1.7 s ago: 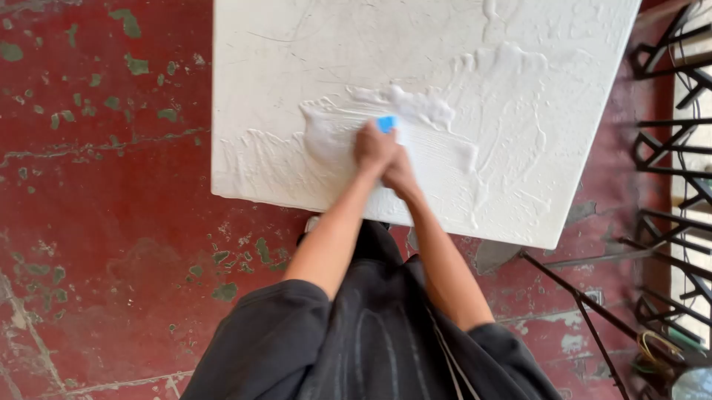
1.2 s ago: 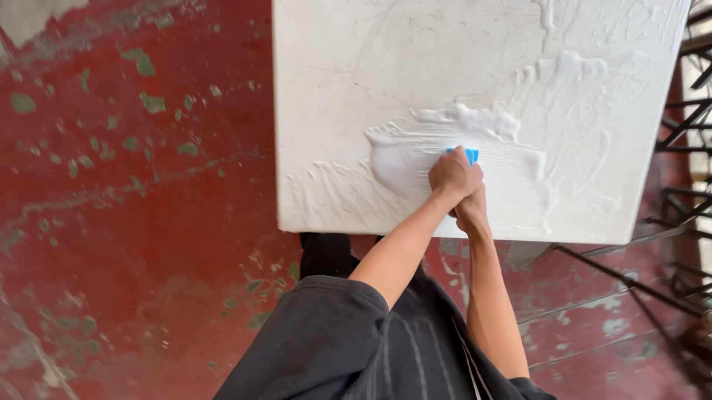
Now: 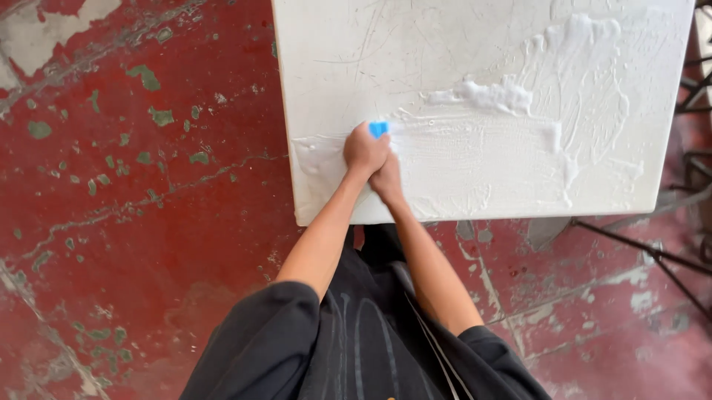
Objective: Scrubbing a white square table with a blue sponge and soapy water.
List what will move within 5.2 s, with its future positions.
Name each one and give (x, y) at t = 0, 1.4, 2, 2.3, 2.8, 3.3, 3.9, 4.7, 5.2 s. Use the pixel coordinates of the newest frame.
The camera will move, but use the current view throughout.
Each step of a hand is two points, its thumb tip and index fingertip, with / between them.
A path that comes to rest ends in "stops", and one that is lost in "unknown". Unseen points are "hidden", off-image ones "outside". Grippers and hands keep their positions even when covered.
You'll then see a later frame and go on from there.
blue scrubbing sponge: (379, 132) (413, 168) (415, 156) (429, 135) (422, 109) (487, 169) (480, 176) (389, 163) (400, 170)
left hand: (385, 135)/(374, 135) (424, 162)/(407, 160) (427, 157)/(411, 155) (438, 135)/(422, 134) (433, 108)/(417, 111) (496, 176)/(478, 172) (486, 182)/(470, 176) (401, 162)/(387, 166) (410, 164)/(397, 169)
right hand: (364, 161)/(365, 151) (395, 186)/(403, 172) (396, 181)/(408, 169) (408, 165)/(411, 161) (403, 141)/(406, 139) (463, 196)/(465, 187) (452, 206)/(452, 195) (383, 192)/(385, 175) (392, 193)/(391, 179)

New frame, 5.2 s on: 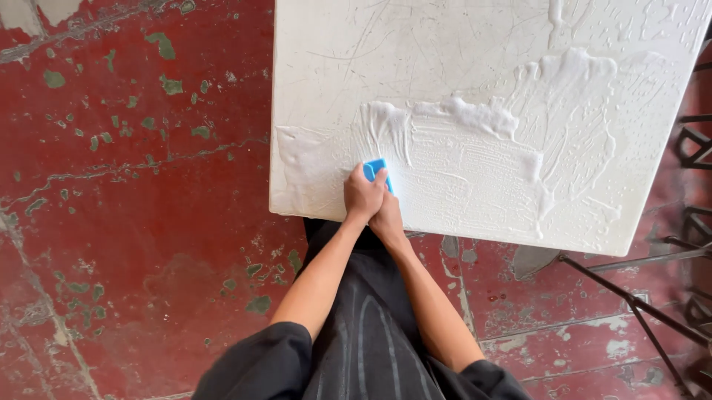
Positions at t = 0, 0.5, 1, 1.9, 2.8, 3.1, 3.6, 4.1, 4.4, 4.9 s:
blue scrubbing sponge: (376, 171) (350, 140) (395, 106) (367, 121) (353, 147) (364, 122) (352, 136) (348, 136) (366, 119) (359, 113)
left hand: (385, 167)/(373, 170) (356, 142)/(344, 145) (401, 112)/(389, 109) (376, 118)/(365, 127) (361, 144)/(355, 153) (373, 123)/(364, 129) (361, 128)/(354, 138) (353, 132)/(349, 139) (372, 115)/(364, 125) (366, 107)/(359, 118)
right hand: (365, 193)/(367, 179) (335, 168)/(338, 159) (373, 139)/(375, 136) (356, 149)/(360, 142) (343, 173)/(344, 164) (356, 153)/(359, 146) (345, 163)/(350, 157) (341, 164)/(346, 159) (355, 149)/(360, 145) (348, 139)/(353, 133)

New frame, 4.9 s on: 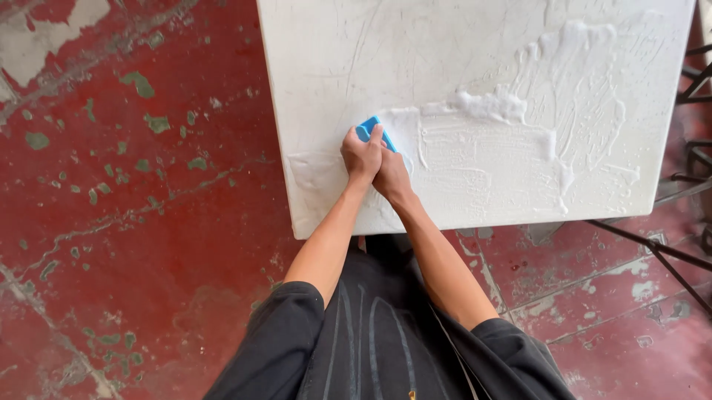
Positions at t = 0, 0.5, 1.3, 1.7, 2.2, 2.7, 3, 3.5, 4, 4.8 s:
blue scrubbing sponge: (370, 131) (369, 143) (326, 152) (425, 131) (408, 147) (392, 154) (360, 156) (419, 148) (403, 153) (381, 151)
left hand: (378, 125)/(372, 136) (377, 138)/(370, 149) (334, 148)/(330, 156) (428, 136)/(411, 133) (417, 148)/(400, 145) (400, 158)/(385, 156) (369, 159)/(354, 159) (426, 154)/(410, 149) (410, 156)/(396, 154) (388, 153)/(372, 152)
right hand: (364, 158)/(367, 151) (366, 168)/(369, 164) (329, 181)/(331, 172) (405, 163)/(405, 158) (391, 175)/(391, 168) (377, 185)/(377, 180) (354, 187)/(352, 184) (399, 180)/(400, 181) (384, 185)/(384, 184) (368, 182)/(368, 178)

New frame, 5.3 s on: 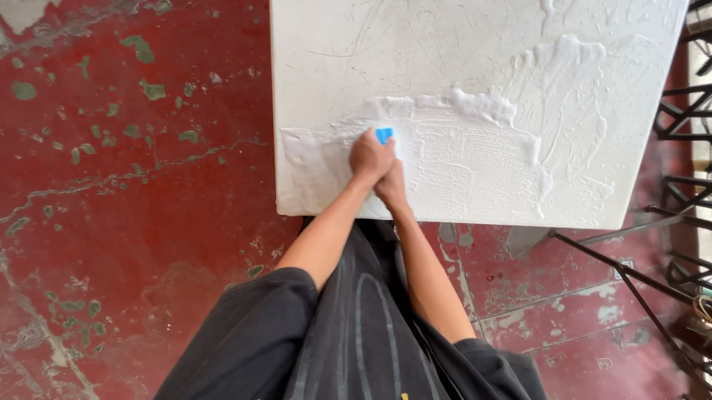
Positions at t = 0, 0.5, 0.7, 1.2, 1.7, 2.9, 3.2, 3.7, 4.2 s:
blue scrubbing sponge: (384, 137) (376, 154) (378, 129) (360, 127) (368, 130) (371, 111) (370, 133) (364, 142) (362, 139)
left hand: (393, 140)/(378, 139) (385, 152)/(371, 149) (387, 129)/(372, 130) (368, 122)/(360, 132) (371, 128)/(363, 136) (377, 108)/(370, 121) (379, 131)/(371, 142) (371, 133)/(364, 143) (369, 133)/(363, 143)
right hand: (370, 168)/(370, 163) (360, 179)/(362, 166) (361, 157)/(363, 148) (360, 151)/(359, 148) (363, 161)/(363, 159) (365, 148)/(369, 143) (365, 160)/(369, 155) (358, 169)/(359, 164) (356, 170)/(357, 162)

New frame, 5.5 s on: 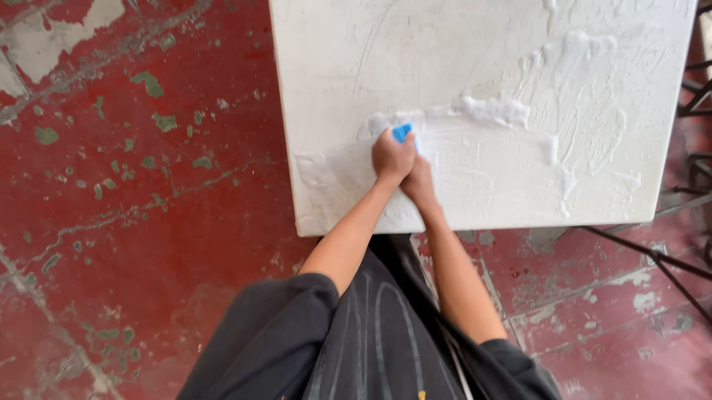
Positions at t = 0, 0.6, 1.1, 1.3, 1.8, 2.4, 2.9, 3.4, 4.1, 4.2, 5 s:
blue scrubbing sponge: (403, 134) (415, 126) (363, 141) (449, 130) (366, 142) (436, 172) (321, 178) (343, 204) (321, 216) (333, 214) (388, 233)
left hand: (412, 134)/(398, 141) (423, 124)/(412, 133) (376, 137)/(367, 147) (458, 134)/(441, 138) (376, 142)/(364, 150) (443, 178)/(428, 171) (323, 186)/(313, 177) (348, 212)/(340, 205) (331, 224)/(323, 216) (340, 221)/(328, 213) (391, 252)/(383, 234)
right hand: (393, 165)/(396, 155) (401, 158)/(406, 152) (363, 171)/(363, 169) (429, 160)/(428, 158) (369, 176)/(366, 170) (417, 193)/(415, 196) (304, 195)/(306, 188) (334, 222)/(335, 214) (309, 236)/(314, 226) (322, 227)/(321, 218) (366, 229)/(368, 226)

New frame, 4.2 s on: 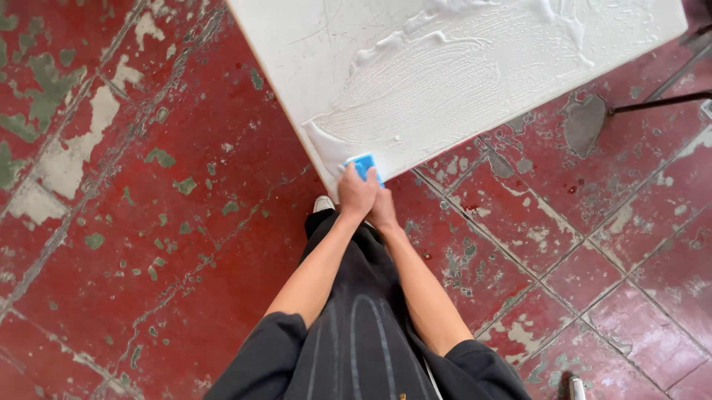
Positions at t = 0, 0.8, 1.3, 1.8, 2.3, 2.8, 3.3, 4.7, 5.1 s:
blue scrubbing sponge: (364, 168) (424, 160) (422, 151) (418, 154) (423, 149) (435, 138) (462, 125) (474, 130) (448, 132)
left hand: (373, 168)/(359, 167) (434, 173)/(419, 163) (429, 165)/(423, 157) (420, 170)/(416, 162) (422, 164)/(418, 156) (440, 142)/(430, 142) (478, 125)/(467, 128) (490, 134)/(475, 137) (457, 135)/(446, 138)
right hand: (359, 186)/(354, 179) (401, 168)/(402, 166) (384, 181)/(385, 178) (405, 167)/(393, 164) (412, 161)/(402, 155) (418, 144)/(428, 138) (430, 138)/(435, 138) (420, 166)/(419, 154) (429, 147)/(442, 143)

